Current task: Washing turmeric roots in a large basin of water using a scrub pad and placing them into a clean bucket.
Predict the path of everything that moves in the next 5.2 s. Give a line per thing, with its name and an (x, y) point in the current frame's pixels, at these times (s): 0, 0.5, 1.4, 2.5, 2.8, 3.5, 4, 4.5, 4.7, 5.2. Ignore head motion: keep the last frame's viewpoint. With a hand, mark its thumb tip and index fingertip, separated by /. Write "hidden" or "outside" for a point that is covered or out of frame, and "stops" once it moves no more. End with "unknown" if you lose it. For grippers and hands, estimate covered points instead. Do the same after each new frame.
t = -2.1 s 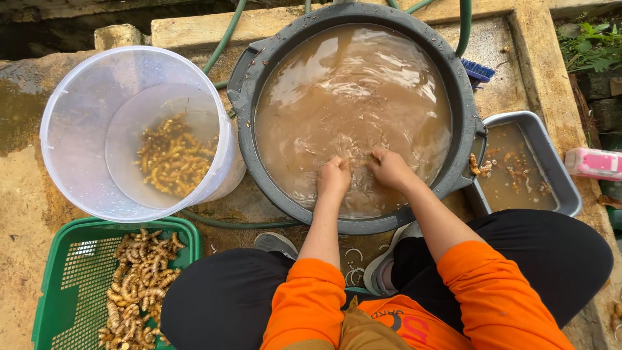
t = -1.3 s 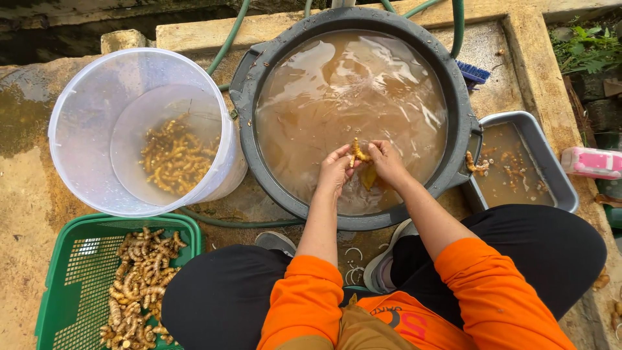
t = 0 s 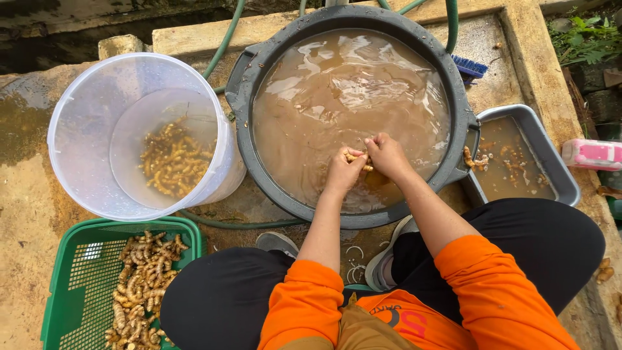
yellow-green scrub pad: (376, 176) (374, 147) (370, 152) (383, 149) (387, 149) (372, 159) (360, 156) (360, 159) (371, 161) (377, 152)
branched turmeric root: (358, 160) (352, 145) (347, 140) (337, 161) (344, 148) (346, 155) (338, 152) (345, 150) (340, 154) (344, 163)
left hand: (365, 155)/(362, 155) (344, 145)/(345, 142) (346, 147)/(345, 139) (337, 169)/(341, 165) (341, 144)/(348, 139) (346, 152)/(346, 148) (332, 148)/(330, 150) (344, 149)/(347, 147) (341, 154)/(334, 148) (335, 148)/(341, 149)
right hand: (367, 140)/(373, 145) (374, 133)/(368, 119) (356, 150)/(357, 147) (378, 173)/(380, 165) (374, 132)/(372, 129) (370, 145)/(376, 132) (354, 156)/(351, 145) (359, 144)/(359, 145) (372, 147)/(381, 141) (348, 154)/(350, 153)

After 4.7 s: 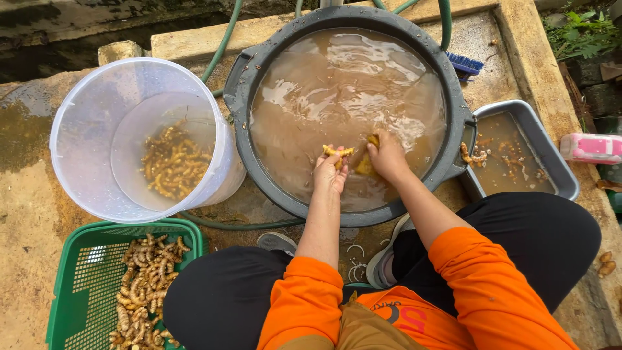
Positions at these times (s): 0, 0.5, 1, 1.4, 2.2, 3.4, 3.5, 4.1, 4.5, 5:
yellow-green scrub pad: (368, 157) (374, 149) (380, 141) (355, 140) (381, 130) (371, 145) (371, 146) (381, 145) (389, 134) (387, 152)
branched turmeric root: (337, 152) (341, 161) (340, 150) (349, 154) (355, 148) (314, 130) (291, 125) (215, 110) (333, 144) (313, 112)
left hand: (338, 152)/(332, 146) (333, 145)/(339, 147) (342, 150)/(337, 142) (356, 148)/(353, 148) (346, 144)/(346, 147) (314, 134)/(307, 127) (290, 128)/(284, 124) (210, 122)/(204, 102) (331, 146)/(335, 140) (308, 114)/(306, 109)
right hand: (369, 144)/(378, 137) (345, 152)/(347, 150) (369, 143)/(378, 131) (350, 143)/(344, 129) (367, 125)/(370, 131) (366, 165)/(364, 131) (361, 155)/(367, 144) (383, 123)/(378, 123) (379, 131)/(384, 119) (383, 124)/(379, 137)

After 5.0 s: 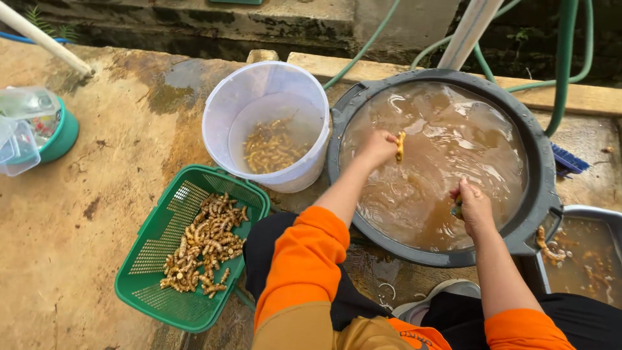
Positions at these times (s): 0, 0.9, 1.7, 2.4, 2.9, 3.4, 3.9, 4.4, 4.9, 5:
yellow-green scrub pad: (457, 206) (527, 184) (543, 197) (453, 184) (476, 187) (480, 181) (468, 190) (463, 188) (461, 210) (465, 208)
small turmeric root: (540, 236) hidden (535, 182) (493, 186) (465, 188) (467, 186) (458, 191) (447, 178) (439, 189) (437, 191)
left hand: (396, 146)/(396, 142) (338, 99)/(322, 85) (455, 186)/(456, 173) (438, 176)/(443, 171) (457, 184)/(463, 176) (461, 192)/(467, 188) (456, 191)/(463, 185) (442, 182)/(442, 179) (414, 208)/(409, 202) (424, 202)/(415, 197)
right hand: (462, 179)/(454, 190) (523, 178)/(524, 170) (528, 186)/(531, 187) (447, 190)/(453, 166) (487, 174)/(477, 170) (477, 175)/(480, 168) (471, 180)/(472, 170) (459, 182)/(462, 174) (460, 213)/(457, 204) (462, 209)/(464, 201)

